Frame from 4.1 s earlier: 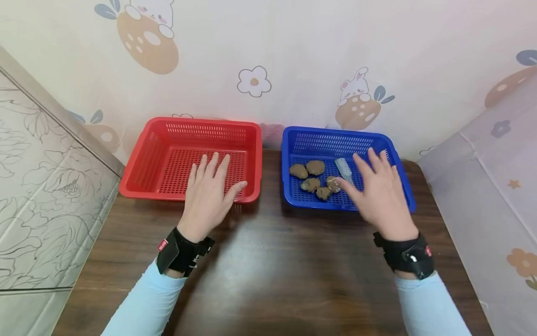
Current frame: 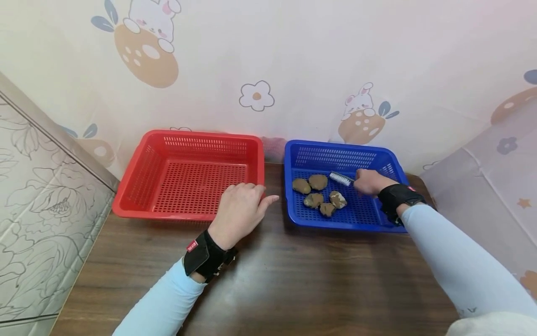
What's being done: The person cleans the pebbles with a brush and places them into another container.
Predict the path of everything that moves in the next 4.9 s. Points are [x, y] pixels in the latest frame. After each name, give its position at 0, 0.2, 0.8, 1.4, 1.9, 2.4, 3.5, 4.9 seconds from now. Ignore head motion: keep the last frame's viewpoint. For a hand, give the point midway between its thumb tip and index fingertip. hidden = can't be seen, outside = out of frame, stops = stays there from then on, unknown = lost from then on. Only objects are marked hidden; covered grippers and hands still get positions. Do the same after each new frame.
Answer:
gray-green scrub brush: [352, 183] [356, 177] [366, 174] [363, 181] [364, 187] [363, 189] [365, 193] [354, 200]
left hand: [277, 200] [281, 196] [314, 173] [330, 182] [328, 186] [328, 188] [327, 190] [319, 190]
right hand: [368, 186] [371, 177] [378, 176] [375, 185] [377, 192] [376, 194] [377, 199] [367, 214]

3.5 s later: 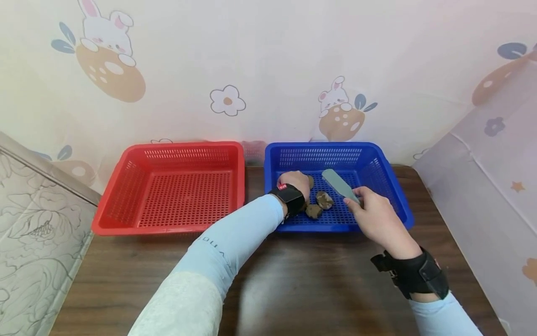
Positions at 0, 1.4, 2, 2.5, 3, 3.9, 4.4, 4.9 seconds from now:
gray-green scrub brush: [345, 190] [330, 198] [316, 199] [312, 202] [314, 197] [313, 201] [309, 205] [309, 205]
left hand: [311, 190] [294, 190] [297, 189] [295, 187] [292, 185] [287, 185] [287, 185] [283, 183]
right hand: [357, 195] [343, 212] [329, 209] [324, 211] [328, 204] [325, 211] stops

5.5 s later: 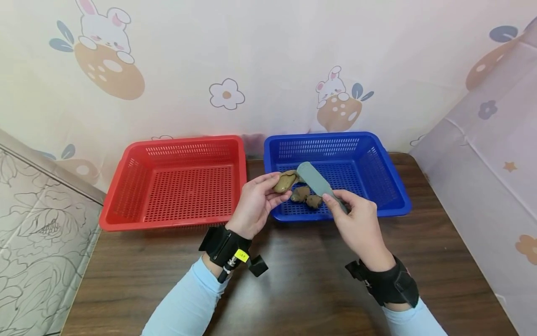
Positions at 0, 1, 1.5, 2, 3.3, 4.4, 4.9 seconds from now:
left hand: [287, 175] [295, 174] [300, 177] [295, 175] [304, 184] stops

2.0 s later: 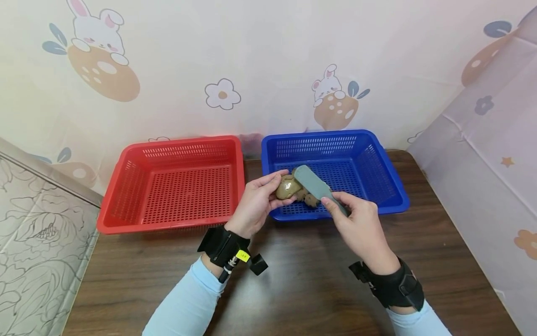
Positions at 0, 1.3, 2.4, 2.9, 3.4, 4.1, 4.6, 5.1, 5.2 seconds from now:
left hand: [292, 174] [301, 183] [298, 184] [300, 186] [301, 186] [301, 187] [297, 185] stops

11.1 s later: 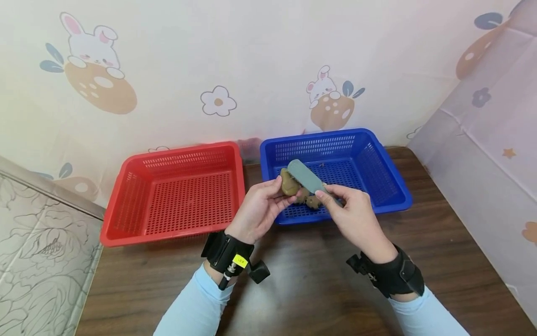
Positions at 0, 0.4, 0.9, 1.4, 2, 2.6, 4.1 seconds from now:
gray-green scrub brush: [313, 183] [315, 188] [310, 196] [309, 195] [313, 189] [322, 182] [315, 189]
right hand: [326, 191] [329, 196] [326, 203] [325, 202] [327, 197] [334, 192] [333, 197]

